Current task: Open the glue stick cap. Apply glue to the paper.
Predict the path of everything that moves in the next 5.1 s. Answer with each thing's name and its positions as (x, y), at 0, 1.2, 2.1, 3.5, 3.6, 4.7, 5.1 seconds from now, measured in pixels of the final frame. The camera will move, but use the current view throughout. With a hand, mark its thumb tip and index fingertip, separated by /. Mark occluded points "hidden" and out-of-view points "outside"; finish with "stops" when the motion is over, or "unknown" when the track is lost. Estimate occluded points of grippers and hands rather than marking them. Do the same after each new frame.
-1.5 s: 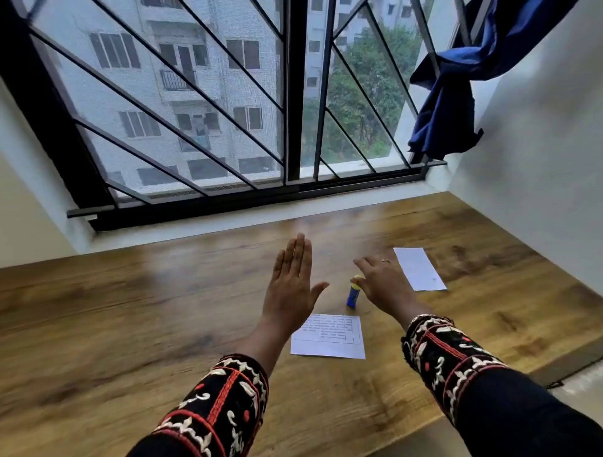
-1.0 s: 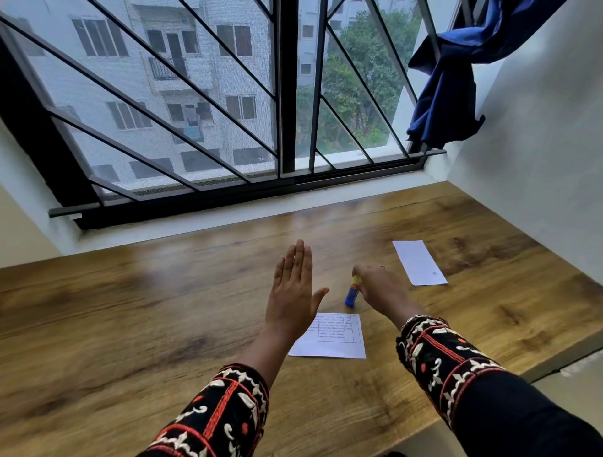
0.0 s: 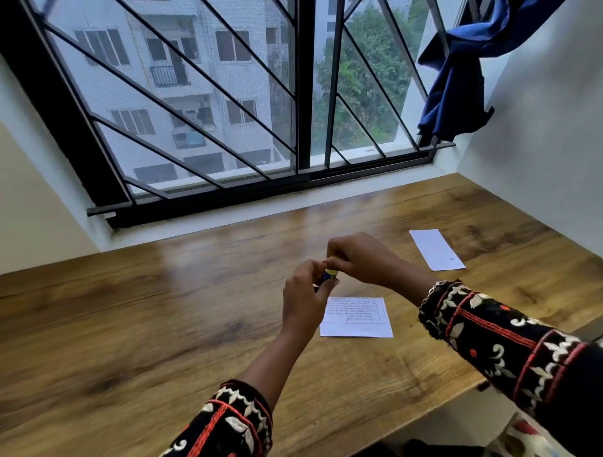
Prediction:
blue glue stick: (325, 278) (351, 251) (417, 272) (402, 286) (410, 293) (451, 274) (456, 249)
yellow glue stick cap: (332, 271) (355, 240) (422, 265) (429, 263) (431, 273) (426, 283) (425, 286)
left hand: (333, 276)/(326, 271) (353, 250)/(347, 245) (413, 267)/(401, 264) (392, 279)/(400, 273) (399, 287)/(409, 284) (454, 270)/(433, 266) (449, 244)/(450, 243)
right hand: (322, 259)/(329, 260) (357, 240)/(345, 240) (409, 261)/(414, 260) (423, 266)/(426, 261) (428, 281)/(430, 276) (467, 291)/(426, 277) (442, 244)/(439, 256)

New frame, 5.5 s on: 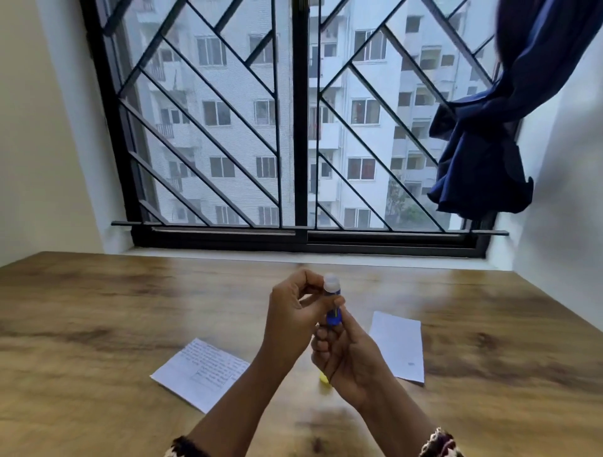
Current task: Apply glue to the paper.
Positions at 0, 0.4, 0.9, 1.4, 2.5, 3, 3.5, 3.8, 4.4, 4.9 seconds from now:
blue glue stick: (333, 302) (341, 302) (327, 294) (317, 292) (313, 306) (317, 312) (314, 309) (251, 284) (187, 335) (184, 340)
paper with handwriting: (202, 374) (202, 374) (202, 374) (202, 374) (202, 374) (202, 374) (216, 382) stops
left hand: (338, 298)/(331, 292) (351, 301)/(339, 292) (336, 290)/(322, 286) (330, 288)/(314, 283) (315, 299)/(306, 295) (252, 324)/(244, 317) (246, 374)/(234, 353) (247, 377)/(238, 356) (248, 383)/(237, 357) (248, 383)/(237, 356)
right hand: (335, 301)/(319, 322) (341, 299)/(329, 325) (339, 299)/(316, 312) (323, 306)/(307, 313) (325, 310)/(301, 335) (333, 325)/(310, 317) (322, 310)/(311, 299) (252, 285)/(247, 279) (183, 338)/(179, 331) (180, 346)/(173, 338)

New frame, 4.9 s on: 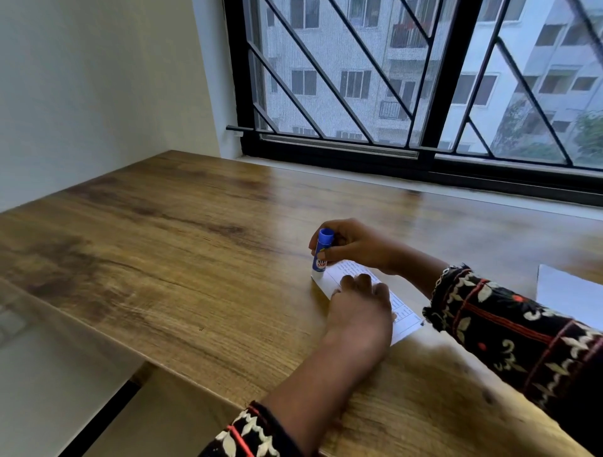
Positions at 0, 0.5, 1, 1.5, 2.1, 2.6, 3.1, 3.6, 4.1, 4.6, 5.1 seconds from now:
blue glue stick: (322, 252) (330, 249) (351, 242) (358, 240) (376, 249) (389, 263) (408, 278) (426, 295) (438, 265) (419, 263) (417, 280)
paper with handwriting: (367, 301) (372, 300) (375, 301) (378, 305) (382, 308) (384, 312) (384, 314) (389, 314) (382, 309) (381, 310) (379, 314)
left hand: (390, 309)/(374, 279) (391, 308)/(374, 281) (391, 307)/(375, 281) (392, 304)/(371, 274) (368, 295)/(366, 275) (373, 297)/(365, 279) (374, 297)/(367, 278) (375, 298)/(366, 279) (381, 296)/(363, 277) (382, 294)/(364, 277) (377, 291)/(363, 277)
right hand: (319, 256)/(311, 247) (327, 252)/(321, 244) (351, 243)/(345, 236) (356, 241)/(351, 234) (373, 251)/(366, 244) (385, 264)/(379, 256) (407, 278)/(397, 268) (425, 296)/(415, 286) (435, 264)/(429, 257) (413, 265)/(408, 255) (410, 279)/(406, 269)

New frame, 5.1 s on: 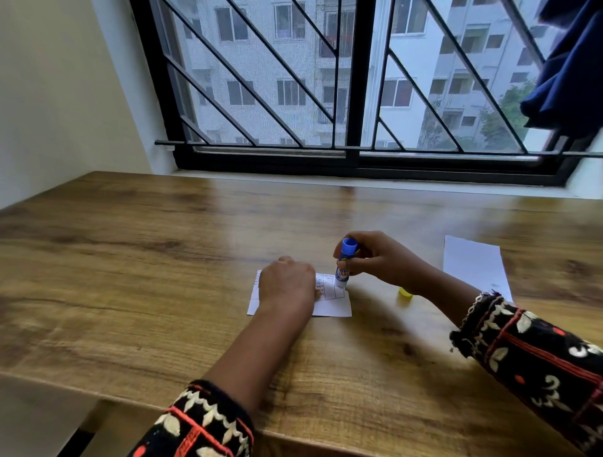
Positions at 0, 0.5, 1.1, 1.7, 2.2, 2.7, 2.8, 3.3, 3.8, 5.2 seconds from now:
blue glue stick: (345, 263) (343, 253) (347, 271) (369, 267) (374, 253) (331, 235) (328, 235) (324, 237) (322, 256) (429, 240)
left hand: (313, 280)/(301, 269) (317, 279)/(311, 267) (317, 280)/(310, 268) (294, 293)/(313, 274) (321, 280)/(299, 268) (303, 278)/(306, 269) (305, 277)/(310, 269) (306, 278)/(311, 269) (305, 278)/(311, 268) (302, 273)/(310, 268)
right hand: (339, 264)/(334, 255) (339, 253)/(335, 244) (343, 273)/(337, 266) (369, 267)/(361, 260) (371, 248)/(366, 246) (325, 234)/(324, 226) (322, 234)/(321, 226) (318, 239)/(319, 230) (316, 259)/(315, 250) (425, 251)/(419, 235)

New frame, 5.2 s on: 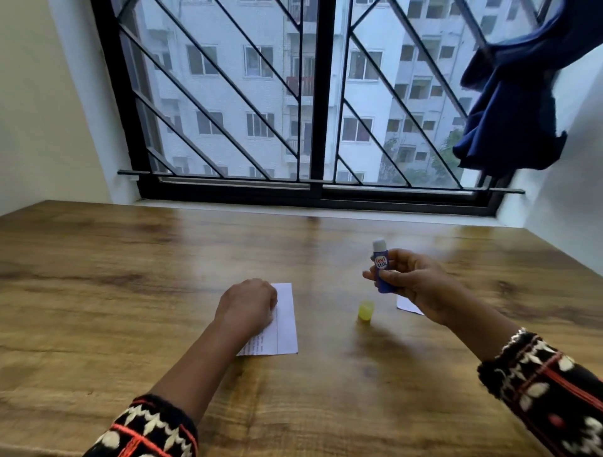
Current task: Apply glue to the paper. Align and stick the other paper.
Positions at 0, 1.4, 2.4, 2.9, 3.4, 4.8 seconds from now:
blue glue stick: (382, 267) (368, 259) stops
paper with handwriting: (269, 320) (271, 321) (273, 321) (263, 327) (263, 327) (256, 301)
blank white paper: (410, 303) (425, 283) (424, 272) (353, 223) (271, 258) (294, 278)
left hand: (268, 302)/(275, 297) (270, 303)/(274, 297) (269, 297)/(277, 288) (334, 216)/(341, 238) (282, 266)/(286, 254) (255, 274)/(254, 274)
right hand: (379, 277)/(373, 262) (400, 302)/(398, 296) (422, 276)/(427, 279) (379, 275)/(377, 270) (317, 241)/(321, 223) (318, 274)/(313, 271)

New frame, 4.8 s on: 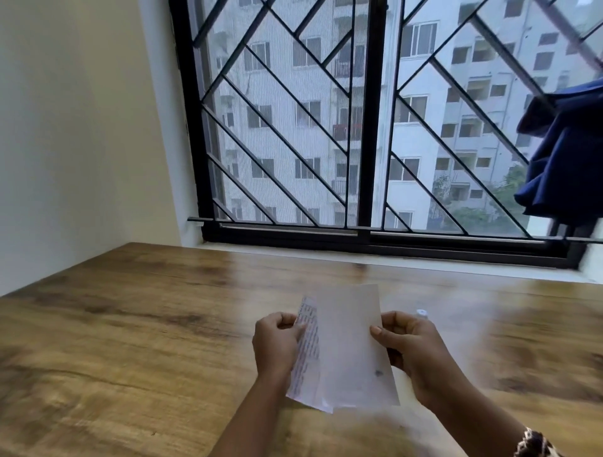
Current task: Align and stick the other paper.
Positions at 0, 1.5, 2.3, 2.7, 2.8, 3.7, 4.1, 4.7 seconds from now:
paper with handwriting: (307, 356) (304, 343) (301, 345) (305, 347) (305, 346) (301, 340) (302, 339) (307, 308)
blank white paper: (352, 347) (337, 321) (334, 316) (336, 316) (337, 315) (335, 311) (336, 310) (332, 297)
left hand: (305, 325)/(304, 325) (311, 304)/(312, 295) (311, 301)/(312, 291) (312, 300)/(312, 290) (313, 300)/(311, 288) (308, 261)/(302, 261) (308, 261)/(303, 260) (324, 247)/(323, 248)
right hand: (370, 331)/(364, 328) (353, 303)/(358, 292) (350, 298)/(357, 288) (352, 298)/(357, 288) (353, 298)/(357, 289) (352, 294)/(357, 286) (353, 293)/(356, 287) (322, 248)/(325, 248)

